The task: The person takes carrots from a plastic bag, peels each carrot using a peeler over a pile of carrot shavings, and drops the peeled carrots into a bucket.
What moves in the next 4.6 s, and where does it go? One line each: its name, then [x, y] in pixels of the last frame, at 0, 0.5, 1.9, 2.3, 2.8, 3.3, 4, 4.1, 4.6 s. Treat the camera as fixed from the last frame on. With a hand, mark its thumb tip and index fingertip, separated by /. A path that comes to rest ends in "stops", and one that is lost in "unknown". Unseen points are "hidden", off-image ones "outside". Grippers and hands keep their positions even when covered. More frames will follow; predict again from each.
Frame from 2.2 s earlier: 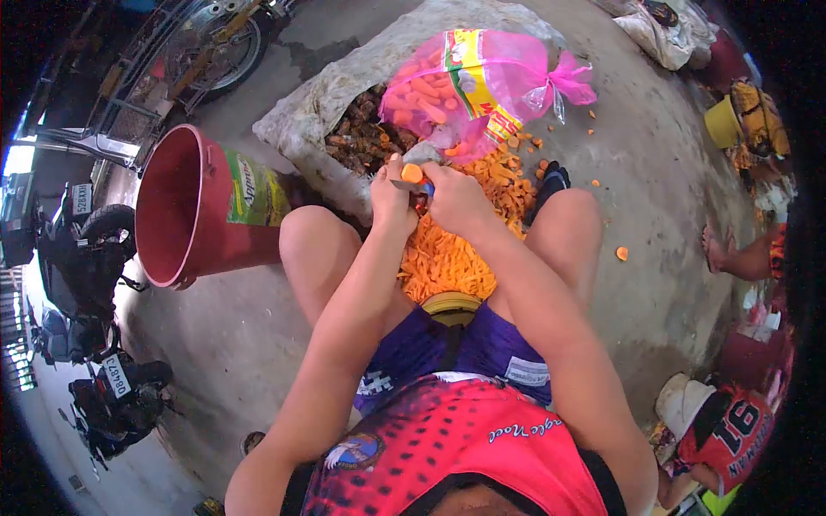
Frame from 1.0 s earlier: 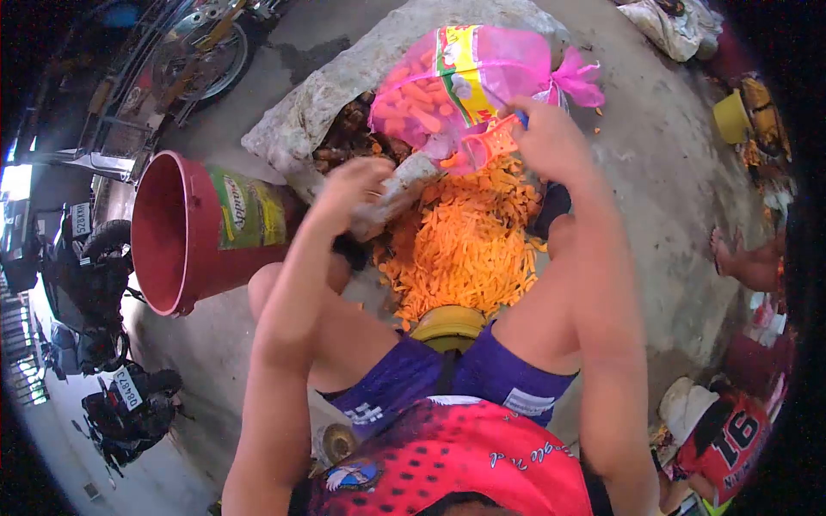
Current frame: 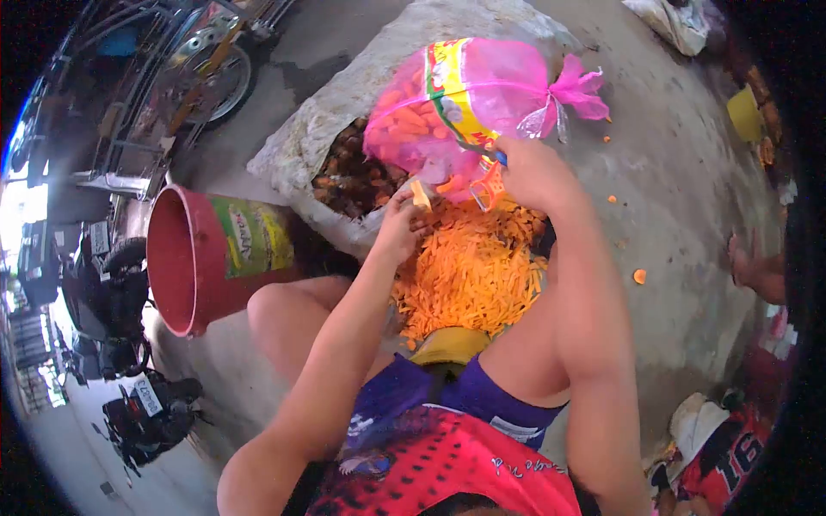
blue-handled knife: [488, 154] [391, 245] [437, 206] [404, 249] [411, 258] [425, 224] [412, 238] [424, 233] [442, 220]
orange plastic peeler: [488, 188] [381, 271] [409, 229] [392, 275] [396, 278] [405, 250] [402, 262] [405, 253] [410, 242]
slender carrot: [421, 195] [357, 257] [379, 269] [378, 265] [380, 269] [382, 256] [384, 267] [386, 262] [382, 270]
left hand: [417, 202]/[421, 198] [357, 264]/[365, 262] [369, 258]/[387, 254] [365, 252]/[388, 245] [367, 255]/[389, 250] [364, 252]/[387, 250] [369, 255]/[392, 250] [372, 252]/[392, 248] [370, 259]/[389, 256]
right hand: [511, 168]/[499, 151] [390, 255]/[382, 241] [415, 228]/[431, 195] [392, 280]/[399, 248] [392, 282]/[397, 248] [405, 259]/[413, 220] [399, 270]/[405, 237] [407, 252]/[417, 221] [414, 238]/[427, 207]

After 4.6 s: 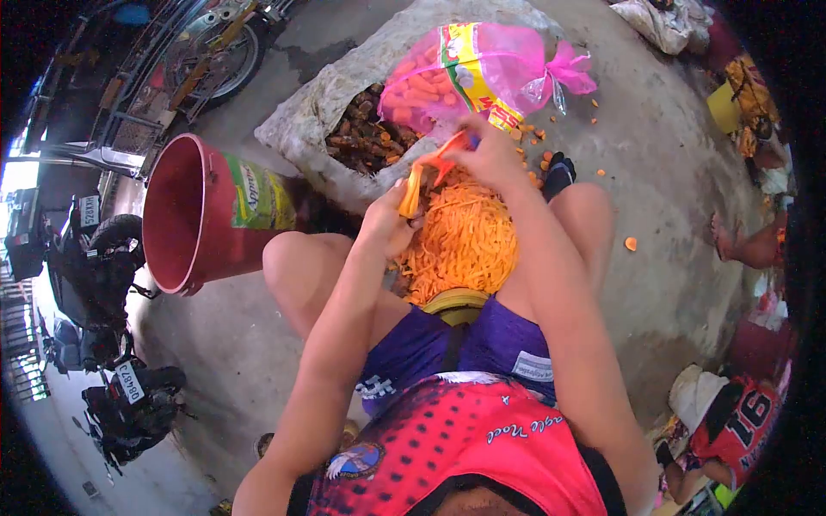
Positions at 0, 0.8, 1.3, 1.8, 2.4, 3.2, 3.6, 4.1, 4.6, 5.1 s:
blue-handled knife: [472, 138] [468, 163] [436, 155] [437, 149] [428, 153] [422, 159] [422, 173] [413, 193] [425, 180] [418, 187]
orange plastic peeler: [443, 157] [452, 181] [443, 183] [432, 185] [427, 185] [422, 186] hidden hidden hidden hidden
slender carrot: [410, 192] [395, 187] [404, 180] [412, 180] [407, 179] [404, 179] [402, 179] [398, 175] [402, 168] [403, 166]
left hand: [400, 181]/[417, 179] [389, 173]/[414, 173] [404, 168]/[409, 146] [388, 158]/[413, 145] [371, 150]/[415, 147] [365, 150]/[416, 144] [354, 152]/[412, 140] [336, 159]/[400, 141] stops
right hand: [447, 152]/[458, 128] [451, 184]/[463, 157] [440, 170]/[437, 155] [415, 172]/[425, 159] [407, 177]/[425, 155] [401, 203]/[418, 152] [403, 212]/[417, 171] [392, 214]/[421, 197] [392, 209]/[426, 172] [395, 206]/[430, 184]

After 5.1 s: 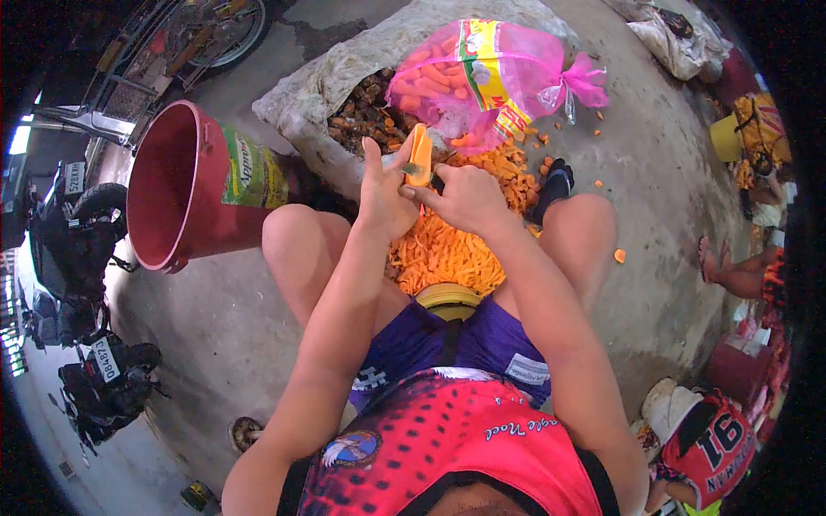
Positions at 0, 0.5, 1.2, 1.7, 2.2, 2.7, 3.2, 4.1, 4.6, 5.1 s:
blue-handled knife: [431, 181] [440, 170] [443, 175] [442, 180] [441, 193] [440, 196] [450, 173] [488, 135] [542, 98] [541, 102]
orange plastic peeler: hidden [428, 206] [441, 194] [438, 196] [451, 177] [434, 171] [428, 206] [406, 155] [527, 115] [534, 113]
slender carrot: [419, 157] [430, 148] [424, 169] [421, 173] [419, 173] [403, 162] [426, 166] hidden hidden hidden
left hand: [358, 139]/[420, 131] [364, 139]/[430, 132] [408, 144]/[428, 144] [406, 149]/[426, 151] [399, 148]/[422, 150] [388, 145]/[403, 148] [404, 152]/[419, 157] [310, 136]/[349, 120] [472, 132]/[464, 127] [436, 109]/[423, 109]
right hand: [408, 198]/[442, 178] [407, 193]/[433, 166] [414, 210]/[435, 164] [411, 213]/[438, 169] [411, 214]/[436, 194] [416, 202]/[436, 216] [420, 180]/[448, 178] [453, 152]/[456, 130] [544, 108]/[540, 98] [550, 108]/[545, 103]

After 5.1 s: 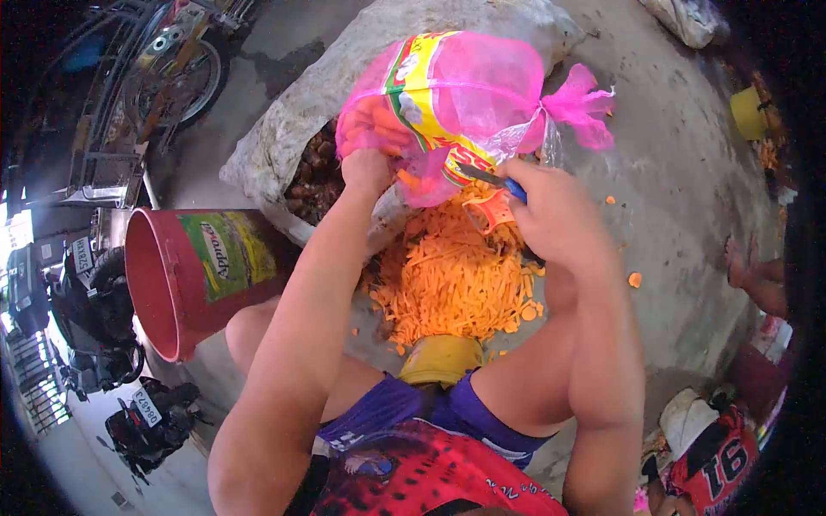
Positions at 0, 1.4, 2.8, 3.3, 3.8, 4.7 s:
blue-handled knife: [503, 184] [429, 275] [409, 283] [430, 273] [402, 308] [419, 285]
orange plastic peeler: [492, 208] [423, 303] [384, 303] [391, 289] [379, 325] [386, 303]
long thick carrot: hidden [354, 327] [369, 314] stops
left hand: [393, 166]/[378, 166] [353, 327]/[364, 304] [358, 295]/[375, 272] [351, 298]/[369, 278] [354, 290]/[378, 283] [347, 287]/[375, 285]
right hand: [516, 196]/[510, 183] [433, 288]/[425, 271] [391, 309]/[397, 274] [395, 293]/[412, 256] [385, 330]/[389, 302] [387, 310]/[399, 277]

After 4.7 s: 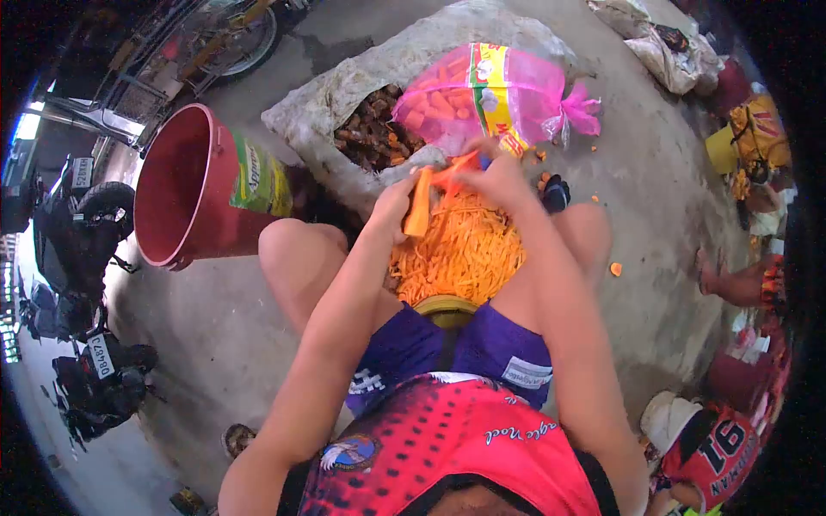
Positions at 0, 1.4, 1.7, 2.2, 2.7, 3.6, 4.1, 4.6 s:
blue-handled knife: [484, 157] [495, 148] [480, 164] [453, 183] [469, 188] [515, 118] stops
orange plastic peeler: [454, 173] [466, 166] [466, 182] [451, 207] [472, 223] [509, 143] [518, 134] [513, 141]
long thick carrot: [418, 203] [420, 210] [418, 220] [430, 203] [426, 190] hidden hidden hidden
left hand: [415, 168]/[434, 176] [422, 172]/[443, 190] [417, 181]/[434, 201] [443, 182]/[448, 187] [436, 198]/[431, 188] [455, 170]/[453, 152] [438, 122]/[413, 113] [440, 131]/[432, 124]
right hand: [456, 175]/[467, 155] [469, 162]/[485, 138] [471, 178]/[478, 155] [465, 195]/[453, 180] [480, 195]/[476, 188] [528, 128]/[519, 119] [533, 120]/[523, 113] [526, 126]/[514, 115]

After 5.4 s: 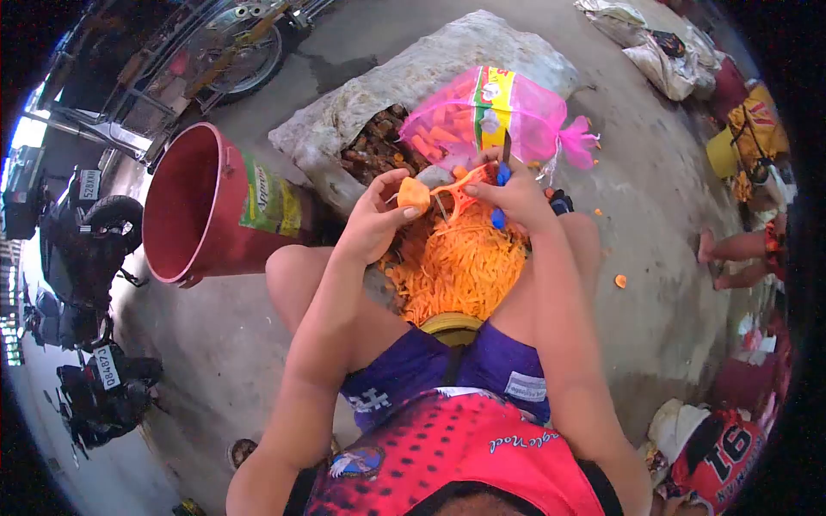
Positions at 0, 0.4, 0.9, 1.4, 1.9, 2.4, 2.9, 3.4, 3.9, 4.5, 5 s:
blue-handled knife: [503, 175] [497, 175] [502, 165] [506, 162] [497, 166] [500, 163] [492, 166] [481, 166] [485, 167] [490, 160] [499, 161]
orange plastic peeler: [462, 191] [465, 193] [469, 178] [469, 175] [464, 186] [468, 178] [463, 180] [448, 183] [454, 183] [456, 176] [469, 172]
short stubby carrot: [413, 196] [429, 205] [422, 208] [426, 209] [417, 195] [427, 214] [426, 200] [419, 191] [424, 196] [413, 192] [425, 207]
left hand: [416, 209]/[406, 177] [434, 220]/[430, 184] [427, 228]/[419, 191] [425, 220]/[425, 189] [418, 197]/[421, 174] [431, 229]/[424, 191] [432, 212]/[426, 180] [415, 193]/[416, 171] [428, 202]/[419, 177] [409, 193]/[414, 169] [428, 213]/[430, 185]
right hand: [469, 189]/[477, 165] [466, 193]/[472, 164] [469, 179]/[480, 155] [474, 172]/[484, 148] [466, 179]/[476, 157] [469, 175]/[478, 156] [459, 177]/[471, 155] [448, 181]/[460, 158] [453, 182]/[464, 158] [457, 170]/[471, 152] [464, 168]/[479, 148]

